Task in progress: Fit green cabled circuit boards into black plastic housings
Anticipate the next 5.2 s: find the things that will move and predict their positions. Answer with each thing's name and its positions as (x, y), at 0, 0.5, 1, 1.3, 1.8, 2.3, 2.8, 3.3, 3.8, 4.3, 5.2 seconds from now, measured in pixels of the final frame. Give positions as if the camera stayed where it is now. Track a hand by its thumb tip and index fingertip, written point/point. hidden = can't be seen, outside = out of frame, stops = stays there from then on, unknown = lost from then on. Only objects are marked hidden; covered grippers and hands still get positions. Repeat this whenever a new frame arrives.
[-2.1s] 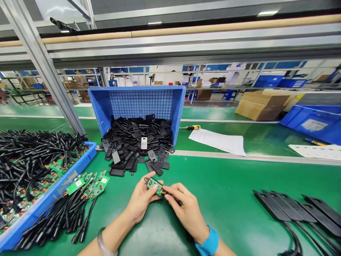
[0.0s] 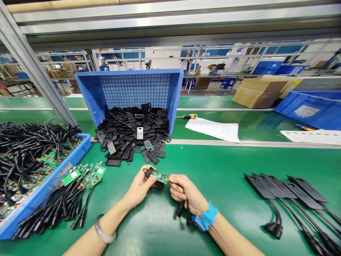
green circuit board with black cables: (160, 178) (155, 172) (155, 174) (153, 176) (151, 177) (151, 176) (154, 180) (156, 184) (155, 184) (156, 185) (152, 176)
black plastic housing: (154, 179) (151, 175) (151, 171) (151, 173) (149, 175) (148, 173) (155, 176) (155, 185) (155, 186) (155, 187) (152, 177)
left hand: (157, 175)/(156, 172) (155, 173)/(154, 163) (155, 172)/(154, 161) (153, 170)/(153, 166) (152, 170)/(150, 166) (154, 170)/(149, 163) unknown
right hand: (166, 177)/(175, 188) (162, 180)/(167, 189) (160, 181)/(165, 191) (158, 183)/(163, 191) (156, 185)/(161, 192) (154, 182)/(159, 189) (154, 181)/(154, 177) (156, 182)/(157, 179) (160, 182)/(157, 182) (160, 182)/(158, 184) (183, 144)/(183, 147)

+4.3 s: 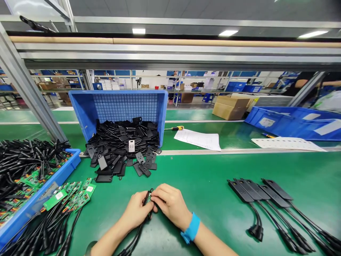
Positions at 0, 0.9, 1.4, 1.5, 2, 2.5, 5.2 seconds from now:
green circuit board with black cables: (149, 200) (145, 190) (142, 186) (141, 185) (146, 188) (141, 225) (213, 196)
black plastic housing: (148, 201) (145, 191) (142, 187) (141, 187) (146, 190) (148, 192) (199, 175)
black plastic housing cover: hidden hidden (155, 165) (152, 163) (158, 179) (149, 189) (199, 174)
left hand: (153, 205)/(155, 208) (153, 198)/(151, 183) (150, 189)/(147, 181) (150, 190)/(146, 180) (155, 200)/(152, 187) (158, 202)/(155, 191) (75, 185)/(79, 178)
right hand: (152, 196)/(151, 198) (173, 156)/(173, 158) (153, 171)/(153, 162) (156, 169)/(156, 167) (156, 176)/(157, 168) (149, 188)/(151, 178) (153, 198)/(150, 193)

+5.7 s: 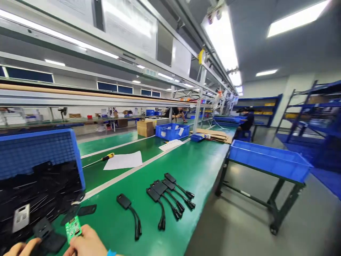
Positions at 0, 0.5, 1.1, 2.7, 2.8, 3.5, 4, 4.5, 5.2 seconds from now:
green circuit board with black cables: (74, 229) (54, 246) outside (111, 182) (79, 207) outside outside outside outside
right hand: (63, 240)/(68, 237) (64, 254)/(61, 239) outside (108, 188)/(112, 179) (85, 213)/(87, 202) outside outside outside outside

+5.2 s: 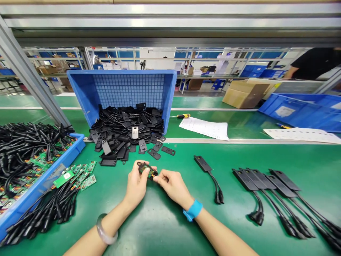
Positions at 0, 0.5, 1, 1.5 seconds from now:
green circuit board with black cables: (149, 171) (151, 174) (152, 178) (153, 177)
black plastic housing: (146, 169) (151, 177) stops
left hand: (149, 167)/(148, 165) (156, 174)/(155, 176) (157, 179)/(158, 182) (157, 178)/(157, 181)
right hand: (153, 177)/(161, 185) (157, 174)/(154, 175) (156, 175)/(155, 176) (157, 174)/(157, 178)

